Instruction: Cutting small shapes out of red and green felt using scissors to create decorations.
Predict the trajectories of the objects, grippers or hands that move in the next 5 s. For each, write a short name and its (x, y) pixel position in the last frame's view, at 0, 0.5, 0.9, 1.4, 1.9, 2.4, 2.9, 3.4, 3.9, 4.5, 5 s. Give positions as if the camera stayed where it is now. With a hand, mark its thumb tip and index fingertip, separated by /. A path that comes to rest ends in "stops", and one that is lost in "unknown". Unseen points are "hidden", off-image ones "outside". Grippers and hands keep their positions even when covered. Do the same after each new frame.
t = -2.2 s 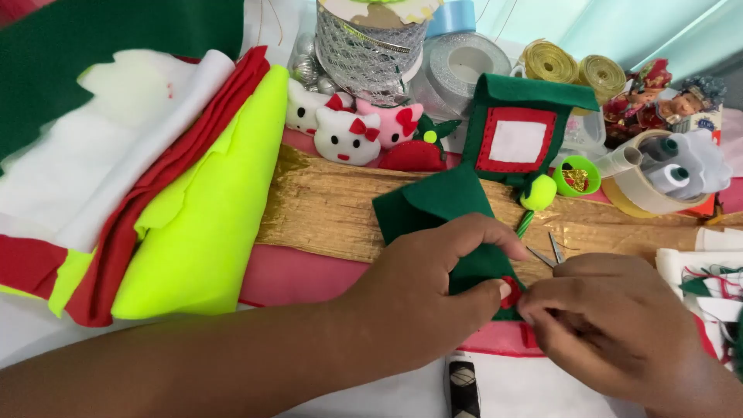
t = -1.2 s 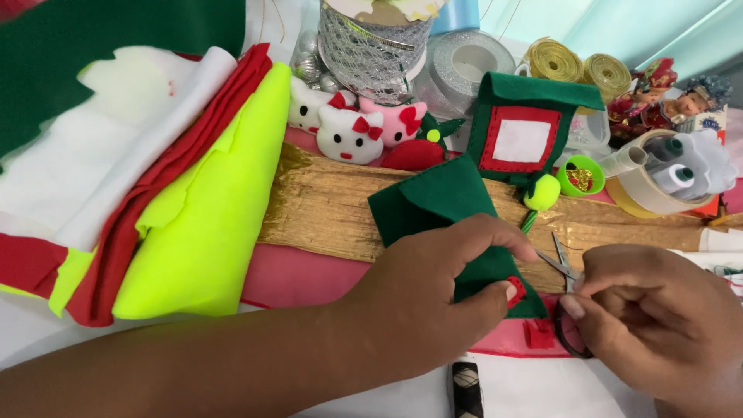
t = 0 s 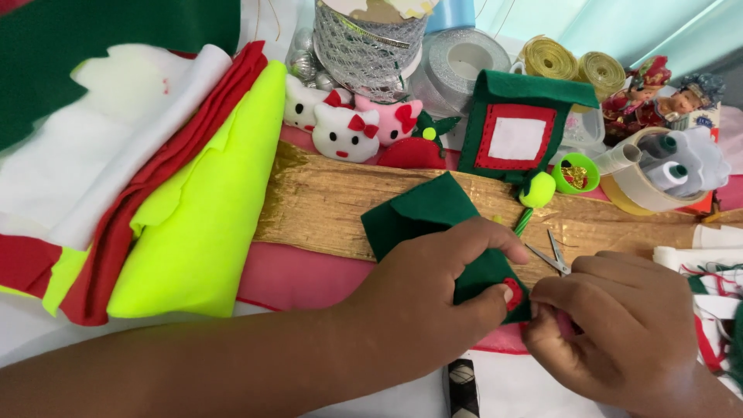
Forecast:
green felt pouch with a small red heart: (439, 226) (439, 217) (457, 223) (457, 228) (440, 204) (458, 221) (439, 208) (440, 202) (437, 211) (435, 215) (424, 202)
left hand: (495, 298)/(519, 267) (493, 279)/(518, 275) (499, 291)/(531, 282) (490, 303)/(535, 286) (484, 273)/(524, 216) (477, 297)/(541, 242) (473, 271)/(515, 221) (485, 266)/(515, 211) (486, 282)/(529, 229) (468, 284)/(527, 238) (467, 263)/(508, 223)
right hand: (546, 292)/(540, 297) (535, 292)/(530, 272) (547, 284)/(546, 279) (581, 270)/(584, 284) (527, 284)/(519, 265) (552, 259)/(547, 241) (550, 306)/(539, 321) (531, 289)/(526, 277) (525, 287)/(517, 275) (585, 234)/(569, 192) (592, 260)/(592, 250)

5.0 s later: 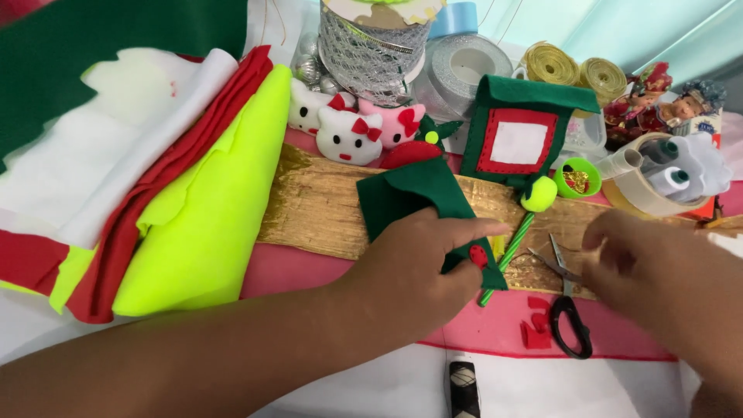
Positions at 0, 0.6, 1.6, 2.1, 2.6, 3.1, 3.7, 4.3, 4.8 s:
green felt pouch with a small red heart: (425, 204) (417, 178) (412, 182) (412, 182) (411, 183) (414, 183) (439, 219) (447, 225) (448, 225)
black-handled scissors: (565, 274) (558, 281) (522, 259) (522, 254) (522, 252) (562, 230) (527, 288) (516, 261) (516, 261)
left hand: (467, 265)/(508, 226) (454, 229)/(500, 194) (460, 227)/(486, 207) (455, 228)/(488, 203) (458, 223)/(487, 203) (460, 228)/(492, 203) (478, 283)/(531, 246) (488, 291)/(543, 241) (482, 291)/(534, 234)
right hand: (592, 263)/(592, 254) (581, 305)/(588, 291) (559, 301)/(541, 247) (555, 293)/(544, 247) (561, 288)/(549, 244) (598, 277)/(571, 204) (546, 307)/(527, 258) (527, 296)/(513, 286) (520, 312)/(512, 292)

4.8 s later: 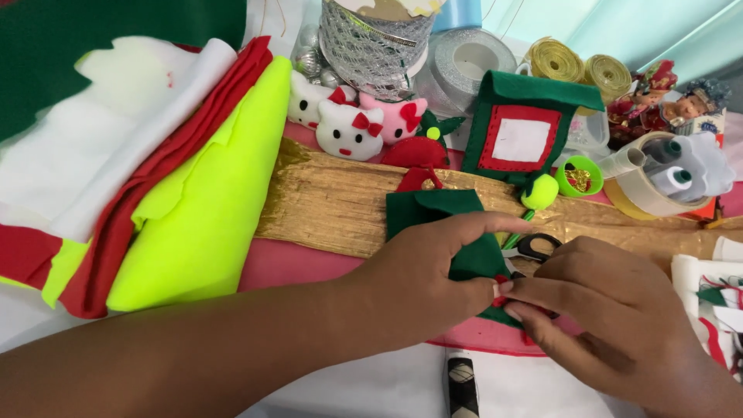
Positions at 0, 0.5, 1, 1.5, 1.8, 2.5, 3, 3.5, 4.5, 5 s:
green felt pouch with a small red heart: (447, 221) (461, 240) (453, 233) (441, 210) (437, 206) (434, 205) (422, 198) (430, 208) (522, 267) (555, 207)
left hand: (481, 288)/(535, 232) (480, 273)/(520, 218) (481, 284)/(525, 228) (485, 269)/(525, 231) (480, 262)/(524, 251) (486, 264)/(525, 241) (473, 251)/(507, 227) (484, 267)/(513, 248) (479, 291)/(550, 233) (521, 246)/(455, 131)
right hand: (518, 309)/(511, 289) (546, 293)/(532, 299) (520, 308)/(513, 288) (562, 280)/(559, 268) (545, 270)/(542, 250) (517, 292)/(517, 267) (526, 290)/(518, 273) (505, 294)/(510, 275) (579, 232)/(567, 182) (601, 221)/(618, 172)

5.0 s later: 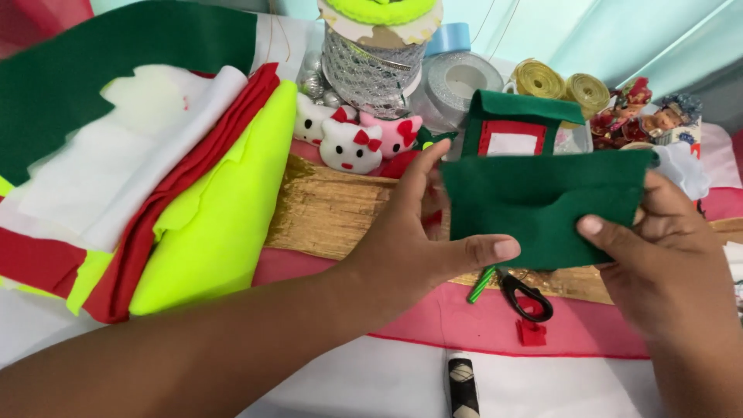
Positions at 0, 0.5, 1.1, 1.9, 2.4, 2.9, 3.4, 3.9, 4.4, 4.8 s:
green felt pouch with a small red heart: (543, 211) (547, 203) (538, 219) (524, 232) (506, 210) (470, 194) (466, 227) (436, 294) stops
black-handled scissors: (509, 282) (509, 282) (509, 282) (509, 282) (509, 282) (503, 259) (524, 280) (560, 206) (591, 221) (578, 201)
red felt piece with cut-outs: (432, 216) (432, 216) (432, 216) (432, 216) hidden hidden hidden (420, 206) (452, 207) (485, 250)
small curved red felt scrap: (528, 305) (528, 305) (528, 305) (528, 305) (528, 305) (533, 292) (537, 279) (542, 266) (500, 285) hidden
left hand: (504, 240)/(447, 143) (492, 247)/(498, 197) (479, 208)/(491, 207) (497, 253)/(498, 213) (454, 191)/(466, 191) (418, 174)/(443, 145) (406, 176)/(450, 149) (408, 207)/(386, 206) (429, 189)/(411, 212) (475, 231)/(460, 248)
right hand: (584, 223)/(597, 177) (594, 213)/(584, 171) (576, 214)/(551, 192) (541, 248)/(535, 207) (581, 219)/(579, 252) (539, 303)/(524, 249) (558, 308)/(519, 251) (577, 258)/(553, 189) (538, 273)/(569, 191) (524, 252)/(554, 175)

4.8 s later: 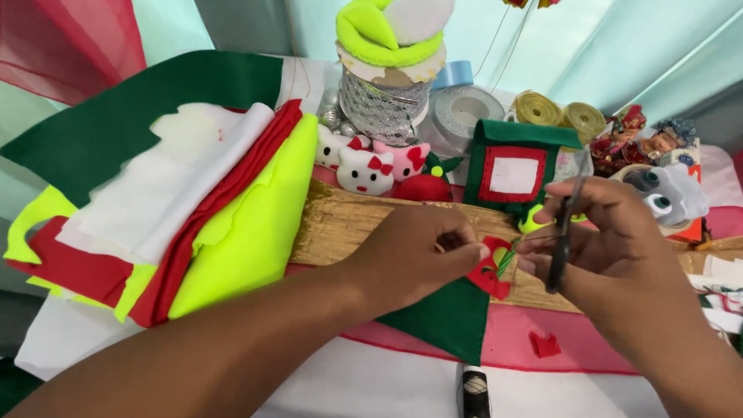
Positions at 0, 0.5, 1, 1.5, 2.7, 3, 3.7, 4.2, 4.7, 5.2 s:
black-handled scissors: (567, 218) (551, 210) (628, 173) (595, 172) (618, 184) (709, 170) (706, 159) (588, 198) (572, 206) (558, 216)
red felt piece with cut-outs: (490, 265) (497, 286) (487, 275) (485, 279) (442, 197) (461, 223) (450, 190) (482, 240) (492, 286) (483, 236)
left hand: (481, 248)/(469, 264) (500, 260)/(486, 277) (478, 252)/(487, 249) (485, 251)/(502, 256) (432, 168)/(446, 167) (460, 195)/(467, 204) (450, 214)/(472, 201) (466, 236)/(492, 201) (478, 271)/(510, 238) (469, 240)/(491, 202)
right hand: (528, 268)/(552, 197) (506, 268)/(531, 203) (578, 228)/(586, 173) (621, 242)/(525, 201) (556, 226)/(613, 160) (694, 182)/(678, 165) (663, 196)/(646, 162) (535, 247)/(565, 191) (528, 250)/(563, 196) (530, 257)/(554, 204)

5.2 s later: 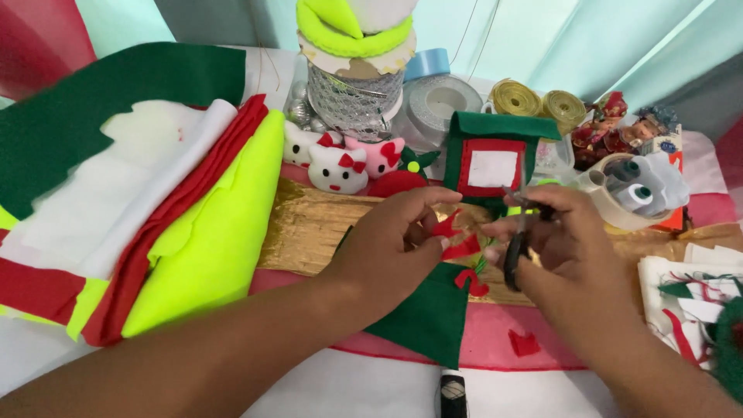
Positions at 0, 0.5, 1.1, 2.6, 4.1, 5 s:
black-handled scissors: (521, 221) (548, 196) (517, 223) (509, 219) (536, 211) (507, 219)
red felt piece with cut-outs: (455, 236) (462, 254) (472, 277) (479, 285) (444, 257) (465, 278)
left hand: (439, 242)/(462, 200) (443, 254)/(469, 217) (463, 266)/(485, 252) (466, 273)/(483, 239) (448, 253)/(466, 218) (460, 275)/(482, 238)
right hand: (504, 256)/(527, 201) (519, 239)/(557, 187) (494, 275)/(516, 217) (488, 258)/(499, 207) (509, 261)/(517, 216) (485, 279)/(509, 213)

